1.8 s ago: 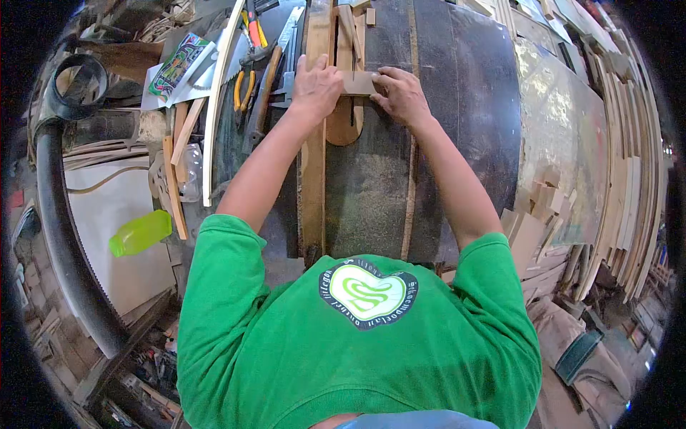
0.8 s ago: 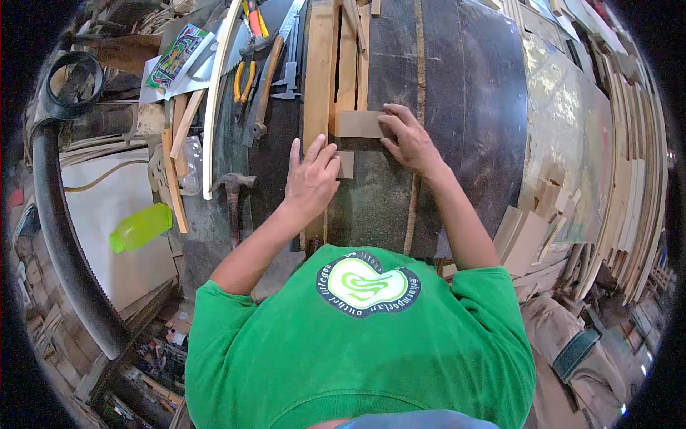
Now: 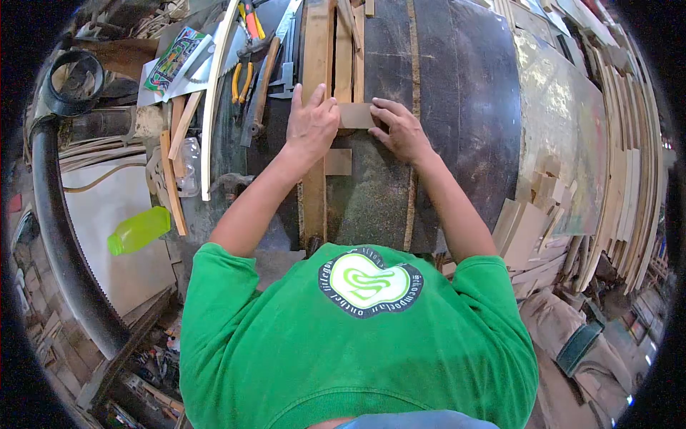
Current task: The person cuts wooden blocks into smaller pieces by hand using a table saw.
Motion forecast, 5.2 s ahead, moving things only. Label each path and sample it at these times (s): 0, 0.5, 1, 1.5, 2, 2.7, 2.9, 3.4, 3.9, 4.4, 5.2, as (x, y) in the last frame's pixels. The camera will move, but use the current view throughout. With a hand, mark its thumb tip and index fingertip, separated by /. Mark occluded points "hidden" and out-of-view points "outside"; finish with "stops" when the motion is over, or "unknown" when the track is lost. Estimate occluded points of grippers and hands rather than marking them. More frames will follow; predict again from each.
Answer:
small brown wooden block: (354, 115) (355, 84) (359, 62) (391, 100) (345, 120) (343, 111) (343, 95) (345, 75) (343, 56) (343, 121) (334, 171)
small square wooden piece: hidden hidden hidden (342, 101) (341, 163) (340, 163) (340, 163) (340, 163) (340, 163) (340, 163) hidden
left hand: (329, 127)/(332, 108) (329, 93)/(331, 78) (330, 70)/(331, 58) (328, 111)/(330, 96) (331, 169)/(327, 157) (330, 113)/(332, 108) (330, 106)/(331, 91) (330, 84)/(331, 70) (328, 58)/(332, 55) (331, 135)/(332, 117) (319, 196)/(315, 181)
right hand: (374, 129)/(373, 107) (373, 96)/(371, 75) (372, 73)/(372, 55) (398, 114)/(402, 93) (357, 132)/(355, 113) (371, 123)/(369, 114) (416, 124)/(416, 118) (435, 132)/(435, 126) (434, 133)/(434, 127) (434, 131)/(435, 126) (336, 181)/(357, 153)

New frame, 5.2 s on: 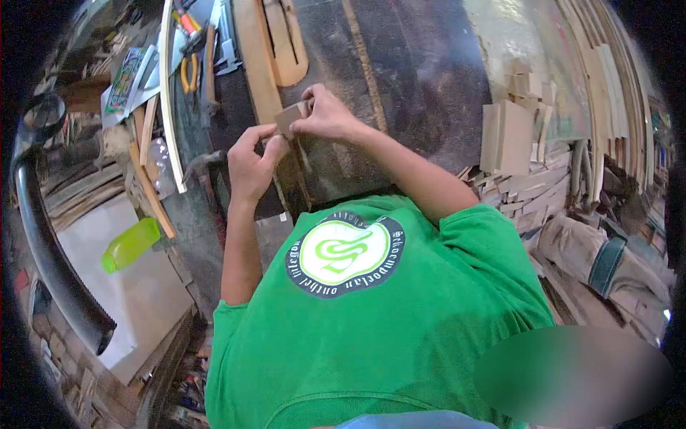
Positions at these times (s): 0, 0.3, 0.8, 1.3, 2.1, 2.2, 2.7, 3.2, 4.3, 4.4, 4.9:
small brown wooden block: (292, 118) (419, 99) (435, 114) (552, 76) (532, 86) stops
left hand: (277, 139)/(271, 127) (310, 141)/(307, 128) (439, 125)/(428, 105) (561, 72)/(542, 67) (525, 54)/(513, 54) (532, 70)/(526, 70) (616, 211)/(612, 212) (615, 231)/(604, 229) (663, 225)/(650, 247) (662, 225)/(652, 242) unknown
right hand: (295, 125)/(311, 96) (408, 113)/(423, 77) (440, 128)/(451, 99) (563, 85)/(558, 71) (567, 96)/(566, 97) (579, 133)/(577, 131) (597, 298)/(586, 298) (555, 360)/(544, 355) (648, 287)/(645, 276) (647, 290)/(644, 282) (649, 275)/(650, 268)

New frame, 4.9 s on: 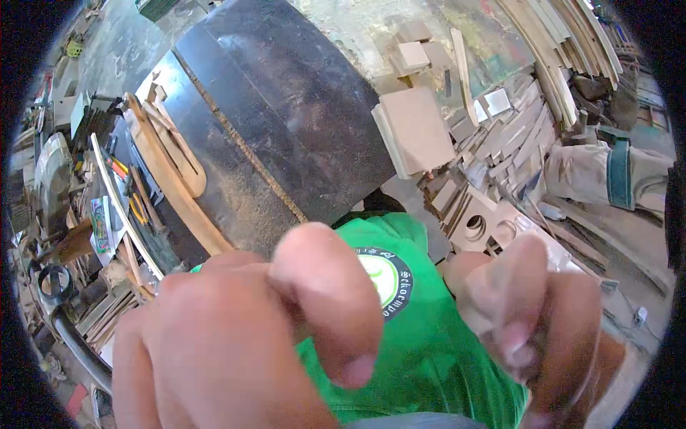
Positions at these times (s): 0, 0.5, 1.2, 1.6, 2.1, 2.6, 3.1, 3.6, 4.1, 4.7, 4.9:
flat brown wooden board: (417, 129) (414, 121) (305, 146) (220, 174) (208, 185) (201, 174) (190, 158) (179, 141) (171, 127) (208, 138) (229, 152)
left hand: outside (338, 134)/(342, 136) (277, 168)/(249, 148) (253, 245)/(251, 233) (221, 243)/(208, 233) (198, 208)/(187, 191) (191, 195)/(177, 175) (180, 177)/(167, 157) (169, 163)/(160, 146) (155, 133)/(150, 119) (153, 121)/(149, 108)
right hand: (562, 368)/(567, 352) (404, 152)/(434, 121) (318, 168)/(328, 134) (229, 172)/(234, 152) (234, 203)/(217, 176) (231, 189)/(210, 172) (216, 173)/(198, 155) (201, 153)/(186, 136) (193, 137)/(179, 120) (231, 157)/(211, 138) (251, 176)/(230, 154)

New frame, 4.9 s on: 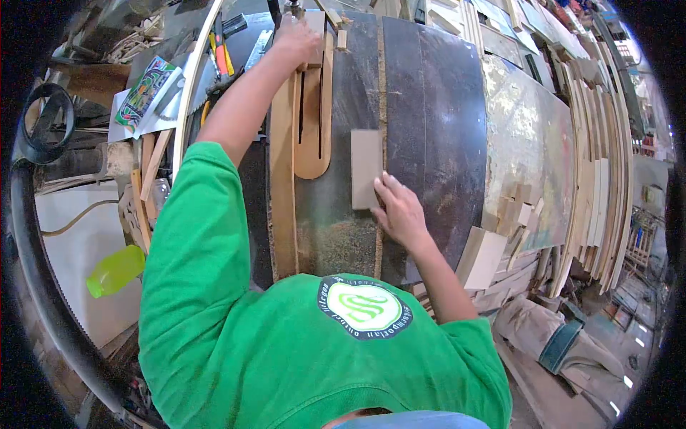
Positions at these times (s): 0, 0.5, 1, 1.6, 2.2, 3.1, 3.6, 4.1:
flat brown wooden board: (367, 169) (374, 188) (372, 186) (475, 238) (441, 256) (317, 180) (310, 168) (310, 155)
narrow rectangular wooden block: (314, 35) (316, 17) (315, 10) (458, 158) (451, 218) stops
left hand: (301, 53)/(308, 38) (295, 30)/(297, 29) (303, 34)/(311, 22) (443, 174)/(452, 171) (480, 201)/(480, 184) (292, 238)/(292, 234) (297, 200)/(301, 171) (293, 184)/(298, 153)
right hand: (376, 210)/(379, 179) (365, 231)/(386, 200) (360, 228)/(385, 200) (472, 276)/(466, 243) (418, 291)/(440, 256) (315, 216)/(325, 191) (321, 220)/(319, 193) (383, 198)/(388, 184)

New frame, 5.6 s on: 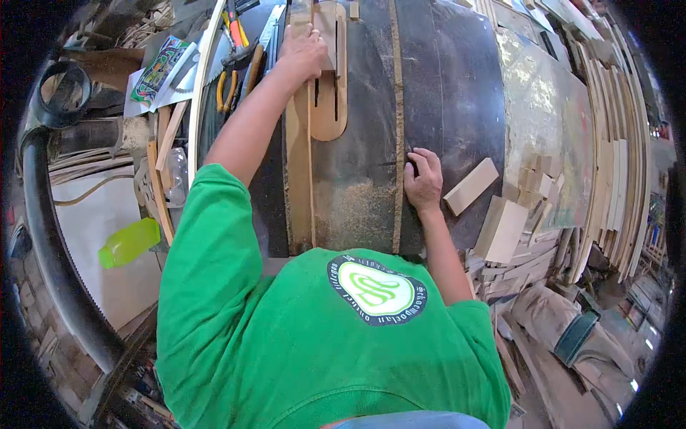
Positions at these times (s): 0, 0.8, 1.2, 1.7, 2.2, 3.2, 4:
flat brown wooden board: (325, 38) outside (418, 53) (448, 205) (424, 227) (401, 202) (352, 130)
left hand: (311, 74)/(316, 45) outside (383, 73)/(400, 67) (418, 214)/(440, 181) (419, 176)/(419, 158) (375, 169)/(401, 182) (310, 176)/(310, 166)
right hand: (411, 164)/(413, 153) (410, 162)/(412, 153) (431, 152)/(425, 141) (436, 217)/(456, 187) (430, 224)/(423, 202) (408, 235)/(428, 221) (373, 145)/(372, 121)

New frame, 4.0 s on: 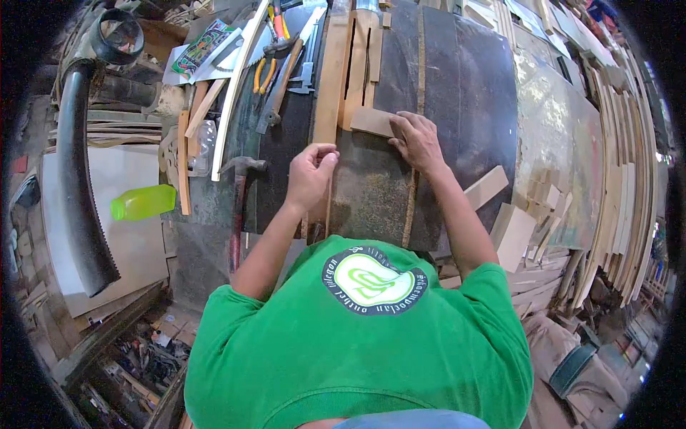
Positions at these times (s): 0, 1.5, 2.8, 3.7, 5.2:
flat brown wooden board: (376, 122) (369, 114) (391, 78) (394, 123) (364, 106)
small square wooden piece: hidden hidden (357, 68) (431, 183) (424, 184)
left hand: (334, 156)/(335, 148) (341, 120)/(344, 106) (344, 73)/(347, 64) (414, 199)/(417, 189) (343, 104)/(344, 101)
right hand: (394, 139)/(395, 116) (384, 128)/(382, 107) (396, 90)/(396, 73) (407, 141)/(410, 119) (380, 119)/(378, 105)

